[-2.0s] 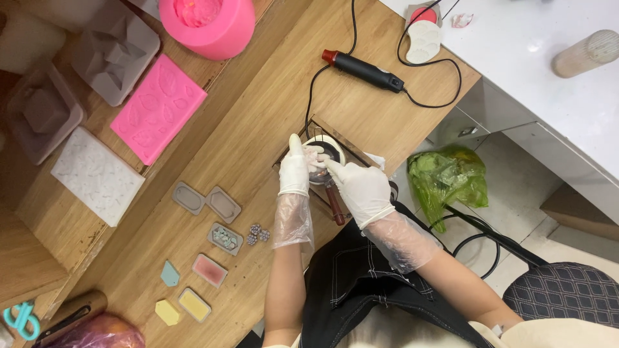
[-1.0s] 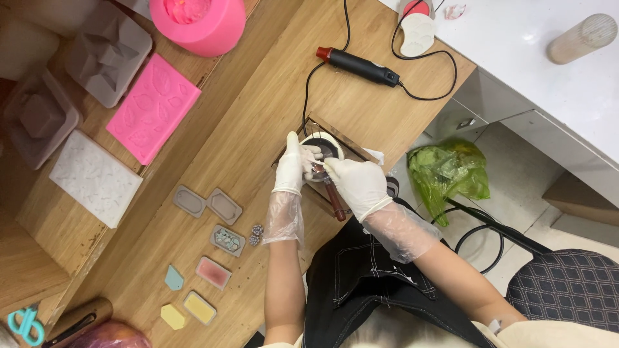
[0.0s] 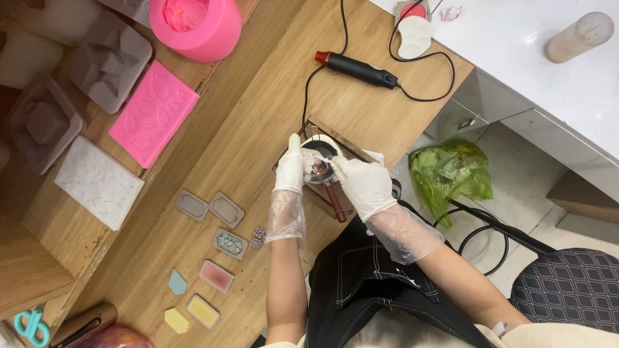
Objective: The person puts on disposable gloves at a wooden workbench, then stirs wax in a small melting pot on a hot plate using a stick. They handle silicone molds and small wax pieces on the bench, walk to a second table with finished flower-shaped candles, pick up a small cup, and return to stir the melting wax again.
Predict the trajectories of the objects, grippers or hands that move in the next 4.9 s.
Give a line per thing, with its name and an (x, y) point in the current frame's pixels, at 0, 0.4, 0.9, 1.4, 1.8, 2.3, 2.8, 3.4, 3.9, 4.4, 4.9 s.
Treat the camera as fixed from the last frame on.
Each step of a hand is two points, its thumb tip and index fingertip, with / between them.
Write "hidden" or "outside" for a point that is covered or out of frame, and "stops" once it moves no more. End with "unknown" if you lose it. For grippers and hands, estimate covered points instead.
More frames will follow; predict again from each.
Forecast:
yellow-handled small spatula: (330, 162) (329, 169) (324, 169) (335, 169) (331, 173) (334, 175) (333, 176) (336, 178) (332, 177) (335, 171) (325, 173)
pale pink wax flower: (309, 159) (310, 158) (304, 154) (299, 156) (304, 150) (285, 149) (286, 161) (312, 162) (266, 177) (210, 213) (208, 210)
left hand: (291, 133)/(316, 155) (292, 133)/(317, 155) (285, 133)/(311, 142) (284, 140)/(304, 134) (294, 128)/(315, 130) (275, 138)/(296, 126) (275, 149)/(302, 138) (317, 159)/(312, 147) (289, 176)/(268, 159) (223, 208)/(207, 202) (232, 175)/(218, 170)
right hand: (333, 165)/(337, 163) (332, 169)/(336, 166) (326, 171)/(331, 171) (337, 177)/(339, 170) (337, 179)/(338, 178) (340, 182)/(344, 182) (340, 183)/(344, 182) (339, 184)/(342, 181) (334, 187)/(343, 178) (334, 180)/(346, 173) (327, 181)/(333, 174)

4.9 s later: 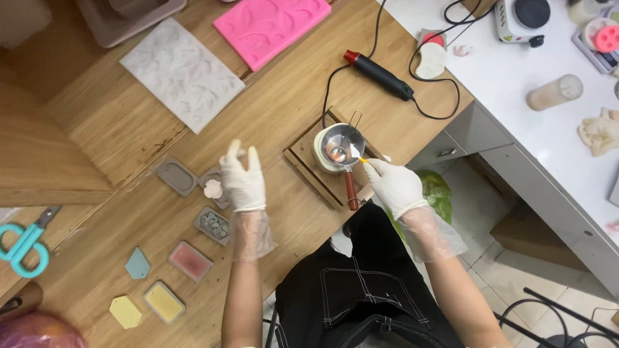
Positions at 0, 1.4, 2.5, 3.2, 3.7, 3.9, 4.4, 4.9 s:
yellow-handled small spatula: (362, 159) (371, 179) (388, 196) (334, 206) (319, 195) (306, 189) (269, 175) (259, 188)
left hand: (255, 152)/(238, 146) (347, 169)/(356, 188) (357, 170)/(363, 181) (292, 216)/(280, 206) (265, 206)/(242, 198) (241, 206)/(224, 202) (277, 211)/(252, 200) (276, 223)/(260, 213)
right hand: (367, 166)/(367, 163) (376, 181)/(379, 183) (391, 207)/(390, 193) (339, 219)/(337, 201) (327, 206)/(323, 186) (314, 200)/(308, 182) (279, 183)/(270, 170) (273, 186)/(254, 184)

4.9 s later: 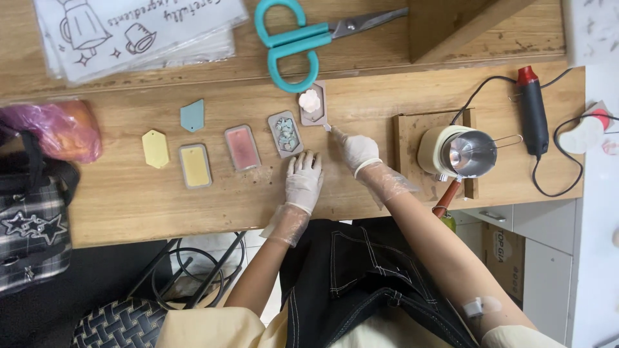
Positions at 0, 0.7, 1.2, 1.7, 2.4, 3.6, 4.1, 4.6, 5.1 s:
yellow-handled small spatula: (335, 132) (327, 132) (321, 134) (314, 132) (327, 176) (322, 199) (329, 200) (370, 202) (507, 168)
left hand: (322, 173)/(317, 154) (298, 203)/(284, 188) (297, 232)/(280, 224) (302, 251)/(287, 245) (296, 203)/(320, 208) (293, 190)/(324, 209) (293, 189)/(320, 202) (346, 176)/(363, 206) (493, 128)/(470, 169)
right hand: (348, 142)/(333, 126) (344, 134)/(343, 134) (334, 132)/(318, 131) (325, 130)/(314, 130) (340, 175)/(323, 174) (336, 196)/(317, 194) (342, 199)/(317, 198) (395, 216)/(369, 194) (506, 189)/(506, 164)

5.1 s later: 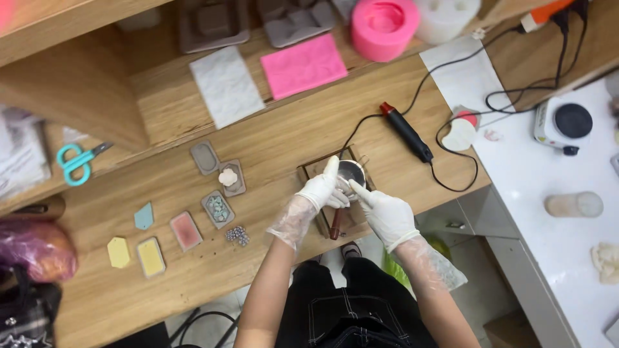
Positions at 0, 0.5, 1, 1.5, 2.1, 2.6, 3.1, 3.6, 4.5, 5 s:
yellow-handled small spatula: (353, 186) (361, 173) (367, 176) (368, 178) (364, 179) (359, 180) (346, 178) (364, 189) (360, 186) (359, 175)
left hand: (333, 159)/(346, 192) (341, 146)/(345, 179) (348, 149)/(352, 178) (349, 154)/(354, 178) (334, 204)/(350, 211) stops
right hand: (361, 202)/(351, 183) (369, 190)/(363, 173) (370, 189)/(366, 178) (375, 191)/(370, 178) (372, 186)/(365, 184) (370, 186)/(369, 186) (355, 185)/(348, 179) (381, 206)/(369, 187) (375, 204)/(361, 184) (375, 194)/(362, 173)

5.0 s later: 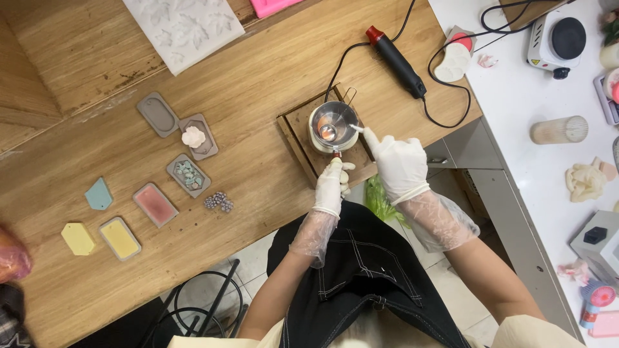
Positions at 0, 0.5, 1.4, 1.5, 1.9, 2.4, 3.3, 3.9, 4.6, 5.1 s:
yellow-handled small spatula: (364, 130) (361, 148) (366, 135) (363, 133) (369, 151) (369, 153) (395, 212) (471, 304) outside outside
small steel melting pot with wooden handle: (335, 124) (336, 123) (337, 125) (336, 124) (336, 122) (335, 122) (373, 117) (373, 117) (373, 117) hidden
left hand: (336, 161)/(351, 168) (337, 160)/(352, 167) (338, 159)/(352, 166) (338, 158)/(352, 166) (337, 156)/(351, 164) (339, 157)/(350, 164) (329, 169)/(328, 168) (397, 209)/(390, 197) (512, 306)/(505, 299) (603, 280)/(592, 275)
right hand: (383, 152)/(367, 128) (381, 167)/(367, 144) (373, 154)/(368, 133) (378, 154)/(369, 130) (382, 169)/(373, 146) (380, 171)/(372, 147) (399, 221)/(395, 214) (472, 315)/(466, 309) outside outside

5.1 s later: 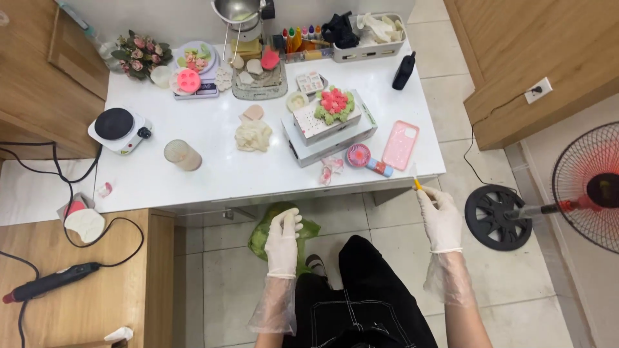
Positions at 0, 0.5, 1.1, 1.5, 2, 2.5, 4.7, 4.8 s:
yellow-handled small spatula: (417, 183) (409, 110) (385, 121) (387, 120) (396, 108) (383, 58) (316, 248) (312, 239)
small round white silicone cup mold: (298, 102) (298, 102) (298, 102) (298, 102) (300, 103) (267, 226) hidden hidden
left hand: (290, 213)/(296, 208) (300, 192)/(301, 192) (306, 115)/(299, 120) (319, 122)/(311, 118) (290, 107)/(282, 110) (263, 232)/(261, 241) unknown
right hand: (422, 192)/(424, 187) (410, 120)/(409, 120) (388, 126)/(389, 123) (391, 125)/(392, 125) (399, 110)/(401, 111) (388, 65)/(388, 63) (314, 263)/(321, 251) (314, 252)/(320, 240)

